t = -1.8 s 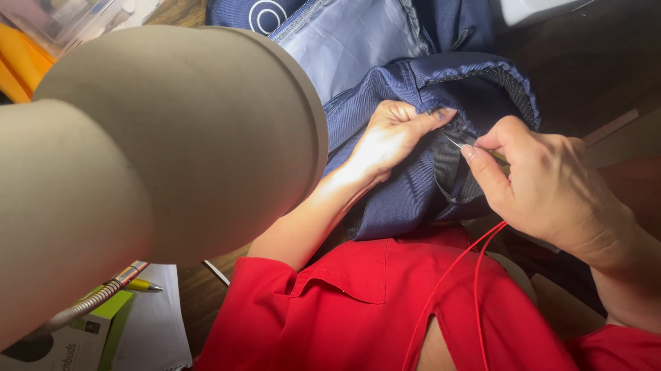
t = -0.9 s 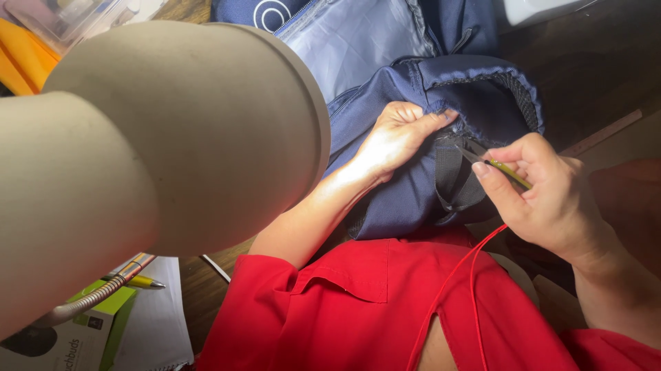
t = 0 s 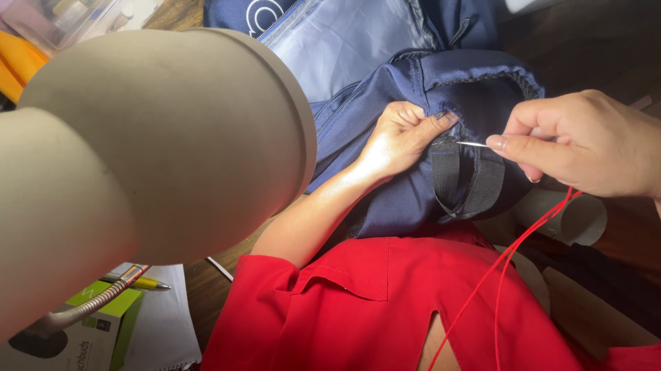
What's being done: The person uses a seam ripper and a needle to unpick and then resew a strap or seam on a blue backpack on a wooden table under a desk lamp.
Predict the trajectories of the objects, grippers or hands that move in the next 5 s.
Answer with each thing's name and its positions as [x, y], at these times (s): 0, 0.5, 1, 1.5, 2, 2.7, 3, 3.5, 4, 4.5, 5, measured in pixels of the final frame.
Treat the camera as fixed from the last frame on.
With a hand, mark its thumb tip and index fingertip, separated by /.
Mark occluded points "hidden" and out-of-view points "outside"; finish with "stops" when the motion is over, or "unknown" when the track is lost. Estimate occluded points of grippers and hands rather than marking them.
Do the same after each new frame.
navy blue backpack: [398, 85] [401, 90] [400, 88] [398, 88] [405, 89] [408, 91] stops
yellow thread snips: [490, 146] [490, 157] [479, 159] [490, 159] [500, 165] [545, 112] [537, 118] [498, 186] [524, 155] [532, 171] [537, 172]
left hand: [454, 117]/[414, 142] [462, 128]/[436, 155] [456, 127]/[452, 147] [460, 131]/[461, 137] [462, 169]/[458, 135] [482, 175]/[472, 146] [476, 152]/[470, 138] [463, 133]/[452, 142] [465, 145]/[449, 150] [465, 142]/[446, 148] [470, 153]/[456, 153]
right hand: [495, 142]/[525, 169] [500, 154]/[531, 175] [489, 162]/[505, 180] [498, 165]/[505, 167] [510, 168]/[507, 166] [533, 99]/[538, 95] [506, 109]/[516, 108] [463, 169]/[474, 147] [481, 147]/[512, 140] [505, 138]/[511, 155] [498, 152]/[508, 159]

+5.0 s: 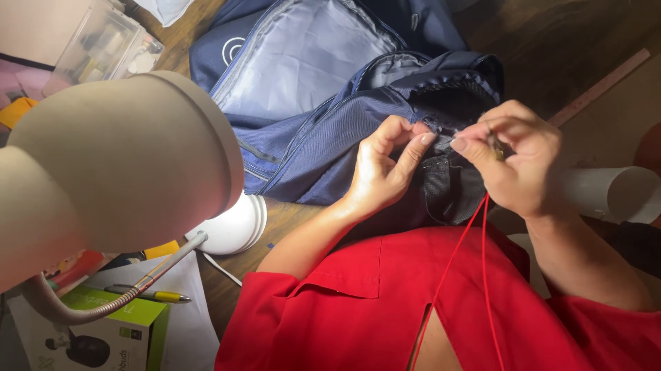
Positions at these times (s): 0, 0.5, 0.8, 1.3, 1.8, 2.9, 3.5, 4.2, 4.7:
yellow thread snips: [496, 147] [646, 139] [460, 183] [490, 195] [486, 167] [463, 199] [472, 220] [467, 164] [457, 169]
left hand: [429, 139]/[417, 141] [429, 143]/[411, 136] [428, 145]/[414, 136] [410, 144]/[402, 146] [419, 145]/[421, 146] [440, 135]/[435, 142] [442, 141]/[415, 162] [441, 138]/[406, 166] [439, 137]/[410, 160]
right hand: [455, 134]/[467, 140] [636, 105]/[616, 120] [446, 154]/[444, 148] [462, 182]/[467, 193] [456, 163]/[482, 148] [434, 186]/[439, 167] [459, 244]/[436, 195] [471, 154]/[502, 187] [464, 165]/[471, 187]

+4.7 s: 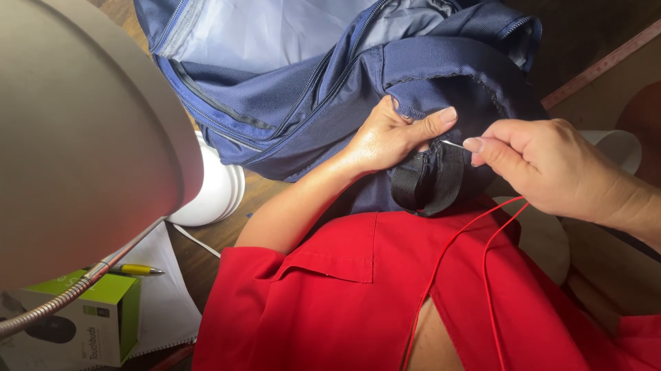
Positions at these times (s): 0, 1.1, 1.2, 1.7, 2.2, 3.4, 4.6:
navy blue backpack: [365, 64] [369, 67] [371, 66] [370, 64] [379, 68] [375, 67] [372, 69]
yellow thread snips: [465, 147] [488, 162] [485, 160] [469, 149] [491, 173] [515, 138] [539, 146]
left hand: [454, 114]/[415, 138] [459, 126]/[435, 148] [459, 127]/[434, 145] [458, 121]/[431, 143] [453, 128]/[438, 160] [454, 197]/[450, 144] [474, 142]/[473, 140]
right hand: [474, 144]/[478, 169] [505, 162]/[537, 187] [503, 156]/[543, 178] [481, 155]/[519, 164] [510, 172]/[516, 187] [473, 137]/[476, 136] [492, 157]/[516, 110]

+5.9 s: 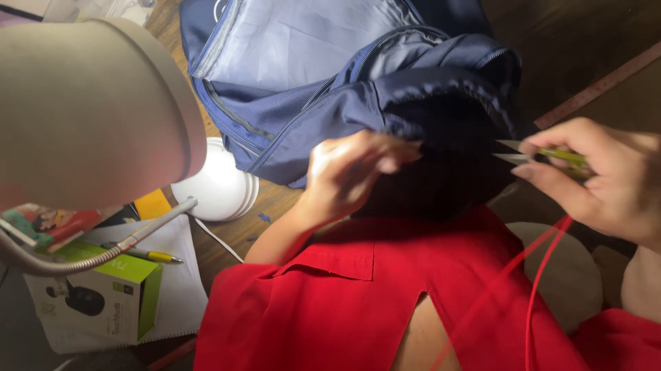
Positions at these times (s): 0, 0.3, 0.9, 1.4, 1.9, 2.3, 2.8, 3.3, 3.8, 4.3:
navy blue backpack: [356, 88] [356, 88] [371, 104] [349, 78] [343, 80] [345, 82] [343, 83] [345, 86] [345, 86] [368, 101]
yellow thread snips: [547, 157] [523, 173] [476, 204] [454, 128] [420, 160] [436, 158] [410, 138] hidden hidden hidden
left hand: [388, 158]/[409, 152] [309, 232]/[290, 239] [424, 211]/[424, 186] [394, 169]/[398, 150] [387, 146]/[387, 138] [368, 138]/[372, 138] [361, 139]/[372, 141] [286, 193]/[277, 210] [359, 153]/[297, 98] [353, 170]/[329, 158]
right hand: [519, 166]/[531, 145] [547, 233]/[553, 227] [432, 183]/[435, 180] [414, 126]/[416, 132] [386, 145]/[394, 146] [422, 160]/[434, 139] [406, 139]/[426, 139] [516, 202]/[542, 205] [436, 157]/[441, 113] [471, 156]/[494, 124]

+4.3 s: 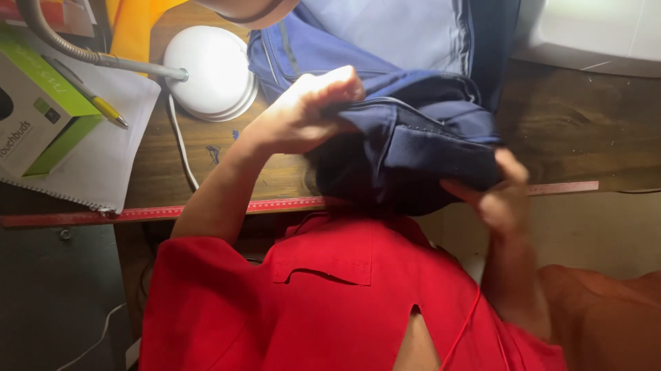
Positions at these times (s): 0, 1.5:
navy blue backpack: [398, 88] [416, 84]
left hand: [365, 127]/[355, 103] [408, 138]/[408, 148]
right hand: [445, 180]/[474, 165] [453, 151]/[445, 99]

